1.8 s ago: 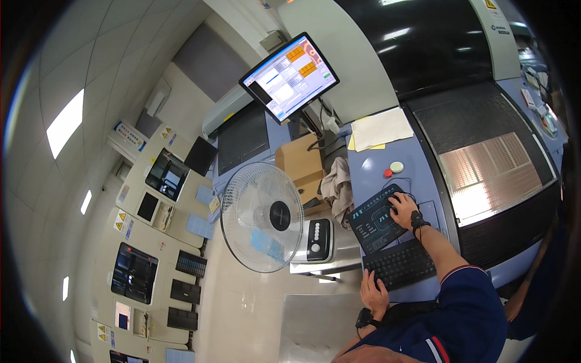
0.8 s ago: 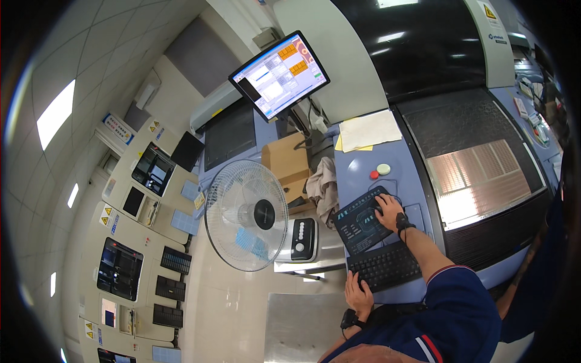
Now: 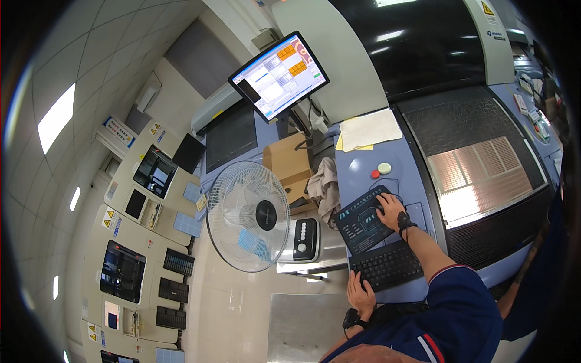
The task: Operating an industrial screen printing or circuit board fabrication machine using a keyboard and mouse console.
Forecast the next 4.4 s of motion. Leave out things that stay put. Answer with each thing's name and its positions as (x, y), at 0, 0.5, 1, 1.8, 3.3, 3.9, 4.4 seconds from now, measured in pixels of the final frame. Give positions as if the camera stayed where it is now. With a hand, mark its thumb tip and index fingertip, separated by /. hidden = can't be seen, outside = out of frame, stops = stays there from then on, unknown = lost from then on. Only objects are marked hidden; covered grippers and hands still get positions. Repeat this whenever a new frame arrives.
copper circuit board panel: (478, 180) (478, 180) (478, 180) (478, 180) (351, 253) (351, 265) (354, 262)
left hand: (365, 280)/(358, 272) (364, 280)/(358, 272) (365, 280)/(358, 273) (362, 280)/(355, 272) (275, 343)/(283, 306) unknown
right hand: (378, 210)/(378, 196) (378, 210)/(378, 196) (378, 211)/(378, 197) (421, 205)/(426, 185) (428, 292)/(413, 288) (423, 314)/(410, 307) (423, 314)/(410, 308)

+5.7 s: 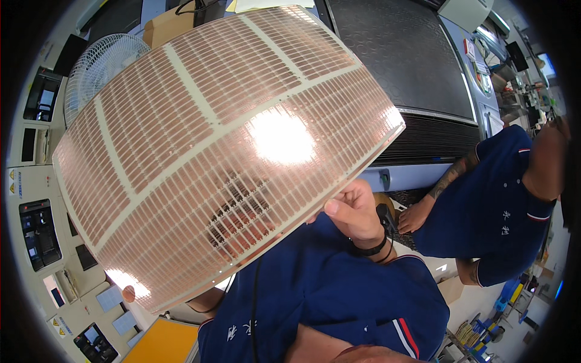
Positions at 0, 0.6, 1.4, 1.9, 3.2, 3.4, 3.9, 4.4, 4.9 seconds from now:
copper circuit board panel: (231, 145) (231, 147) (225, 151) (225, 152) (393, 75) (408, 73) (399, 75) stops
black computer mouse: (265, 60) (265, 60) (265, 60) (265, 60) (265, 60) (265, 60) (265, 60) (274, 54) (275, 48)
right hand: (330, 205)/(309, 192) (328, 204)/(306, 193) (327, 202)/(305, 195) (328, 202)/(305, 194) (414, 94)/(421, 96) (378, 95)/(392, 82) (358, 91)/(372, 81) (264, 78)/(266, 61) (267, 80)/(267, 68)

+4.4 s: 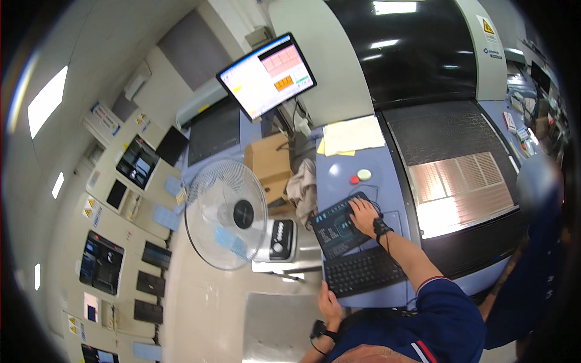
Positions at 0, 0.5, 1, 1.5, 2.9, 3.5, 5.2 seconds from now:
left hand: (329, 292)/(324, 283) (330, 296)/(324, 286) (330, 297)/(323, 286) (330, 297)/(323, 285) (330, 299)/(324, 289) (331, 297)/(325, 285) (344, 285)/(340, 276)

